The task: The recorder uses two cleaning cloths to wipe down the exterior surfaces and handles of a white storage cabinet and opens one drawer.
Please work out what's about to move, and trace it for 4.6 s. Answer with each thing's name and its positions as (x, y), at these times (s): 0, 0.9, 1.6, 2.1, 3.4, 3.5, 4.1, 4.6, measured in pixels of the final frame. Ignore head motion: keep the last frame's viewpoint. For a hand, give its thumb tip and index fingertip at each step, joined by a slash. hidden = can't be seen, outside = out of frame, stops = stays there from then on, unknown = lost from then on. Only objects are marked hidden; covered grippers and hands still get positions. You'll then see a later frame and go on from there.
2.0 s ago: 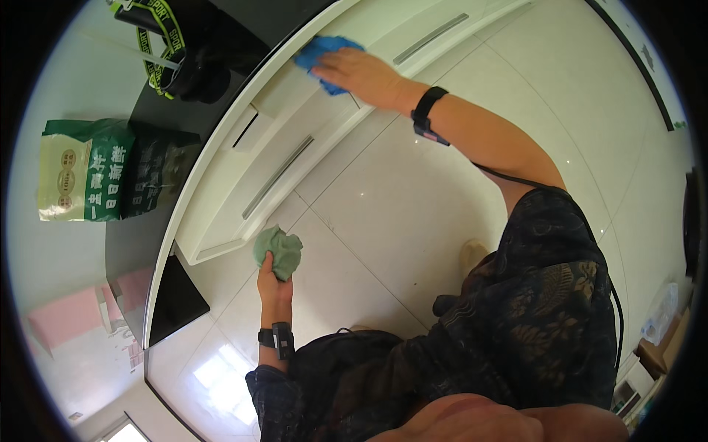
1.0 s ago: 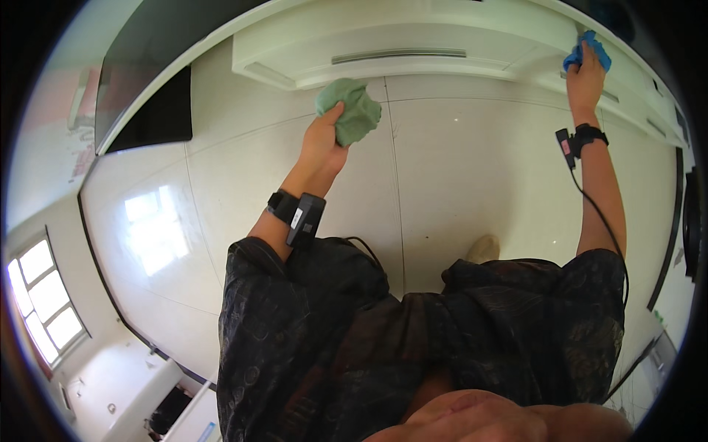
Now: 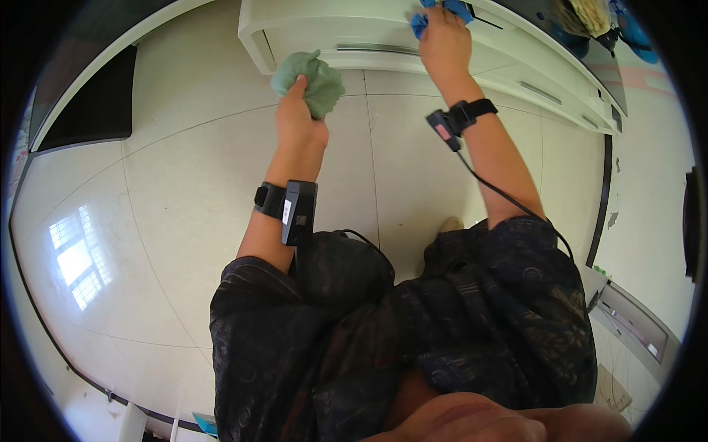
blue cleaning cloth: (440, 14) (434, 7) (352, 75) (317, 35) (495, 62) (498, 63) (462, 57) (451, 51)
green cleaning cloth: (310, 83) (285, 89) (265, 89) (269, 91) hidden hidden (285, 94) (292, 87)
left hand: (301, 77)/(301, 73) (276, 85)/(283, 78) (255, 84)/(264, 78) (259, 87)/(261, 83) unknown
right hand: (430, 28)/(429, 12) (437, 19)/(434, 5) (366, 80)/(351, 75) (343, 50)/(337, 48) (506, 81)/(495, 72) (508, 83)/(498, 74) (468, 65)/(477, 64) (433, 51)/(436, 43)

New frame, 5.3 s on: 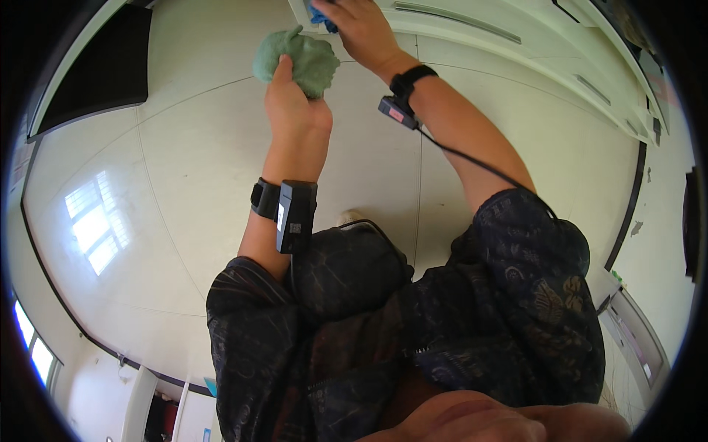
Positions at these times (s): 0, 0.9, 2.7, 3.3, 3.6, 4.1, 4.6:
blue cleaning cloth: (322, 14) (431, 29) outside (468, 78) (455, 92) (439, 93) (435, 110)
green cleaning cloth: (298, 62) (300, 64) (291, 58) outside outside outside outside
left hand: (281, 59)/(288, 51) (284, 60)/(290, 54) (284, 54)/(291, 46) outside outside outside outside
right hand: (338, 16)/(327, 11) (449, 46)/(444, 44) outside (497, 55)/(471, 47) (476, 72)/(456, 67) (457, 73)/(441, 67) (449, 87)/(436, 84)

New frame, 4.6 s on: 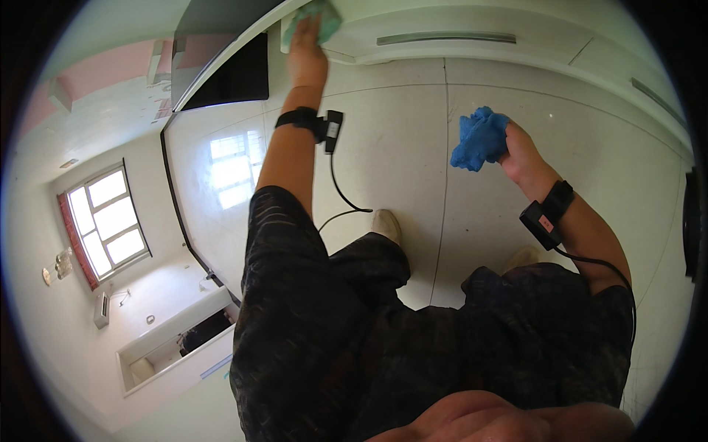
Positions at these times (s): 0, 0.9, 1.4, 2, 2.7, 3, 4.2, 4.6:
blue cleaning cloth: (480, 139) (492, 117) (530, 114) (517, 117) (517, 132) (513, 128) (524, 139) (522, 137)
green cleaning cloth: (312, 23) (411, 8) (507, 34) (447, 38) (344, 47) (389, 34) (321, 71) (341, 53)
left hand: (322, 39)/(328, 11) (442, 26)/(417, 1) (515, 52)/(519, 19) (436, 60)/(455, 39) (352, 36)/(352, 31) (424, 41)/(422, 31) (334, 83)/(326, 79) (368, 60)/(369, 56)
right hand: (496, 116)/(484, 113) (508, 101)/(491, 94) (542, 107)/(526, 92) (542, 112)/(528, 97) (540, 124)/(525, 114) (535, 116)/(522, 109) (544, 126)/(532, 119) (543, 127)/(530, 118)

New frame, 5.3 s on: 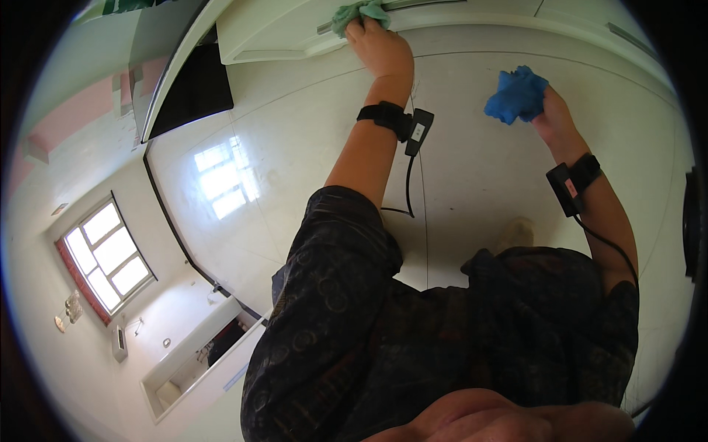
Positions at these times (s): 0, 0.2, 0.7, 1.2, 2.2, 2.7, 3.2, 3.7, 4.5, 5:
blue cleaning cloth: (517, 95) (518, 95) (520, 96) (511, 94) (533, 94) (530, 90) (525, 88) (525, 84) (528, 87) (521, 82)
green cleaning cloth: (360, 17) (389, 11) (469, 9) (281, 57) (463, 18) outside (406, 43) (404, 27) (414, 48) (420, 67)
white cabinet drawer with metal handle: (396, 6) (396, 6) (396, 6) (396, 6) (396, 6) (396, 6) (396, 6) (386, 11) (380, 29) (391, 50)
left hand: (382, 31)/(371, 17) (409, 23)/(399, 10) (455, 20)/(453, 5) (287, 57)/(281, 51) (491, 45)/(486, 32) outside (394, 23)/(399, 21) (383, 8)/(391, 8) (391, 25)/(399, 25) (400, 44)/(403, 45)
right hand: (537, 79)/(520, 73) (539, 82)/(523, 73) (540, 82)/(523, 73) (531, 77)/(514, 70) (552, 85)/(538, 76) (554, 77)/(540, 67) (550, 80)/(539, 70) (550, 76)/(533, 64) (549, 73)/(535, 65) (543, 66)/(527, 58)

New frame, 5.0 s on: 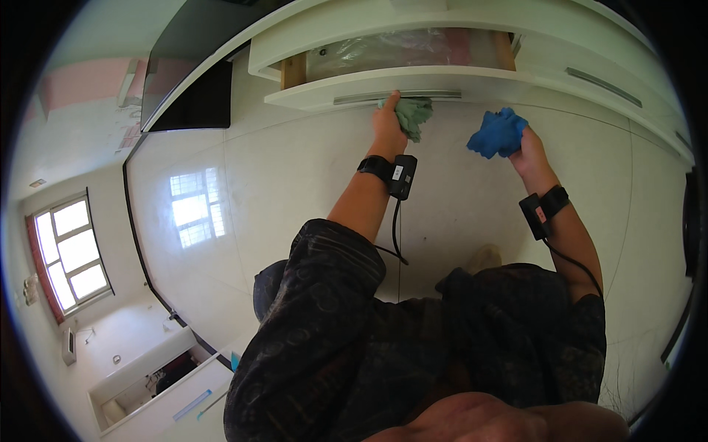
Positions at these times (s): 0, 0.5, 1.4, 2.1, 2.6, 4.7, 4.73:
blue cleaning cloth: (498, 133) (484, 133) (491, 138) (488, 133) (491, 139) (559, 66) (560, 66)
green cleaning cloth: (410, 115) (411, 121) (416, 103) (413, 107) (411, 75) (347, 154) (347, 158)
white cabinet drawer with metal handle: (396, 88) (400, 91) (402, 76) (397, 79) (398, 56) (381, 70) (381, 70)
left hand: (397, 91)/(398, 94) (398, 98)/(403, 100) (401, 80)/(405, 84) (395, 84)/(398, 87) (398, 52)/(404, 60) (338, 145)/(348, 147) (335, 149)/(345, 151)
right hand: (518, 118)/(505, 111) (502, 113)/(488, 109) (508, 120)/(496, 117) (506, 114)/(492, 110) (508, 122)/(497, 115) (575, 55)/(580, 44) (574, 54)/(579, 43)

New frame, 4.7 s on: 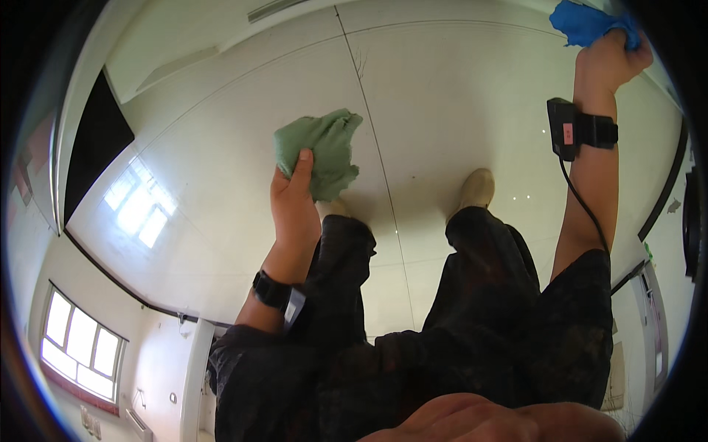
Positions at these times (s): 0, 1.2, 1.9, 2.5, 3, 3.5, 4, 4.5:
blue cleaning cloth: (592, 24) (614, 369) (595, 388) hidden hidden hidden hidden hidden
green cleaning cloth: (321, 152) (516, 423) outside outside (613, 426) (627, 416) hidden hidden
left hand: (303, 152)/(309, 138) outside/(513, 414) outside outside unknown

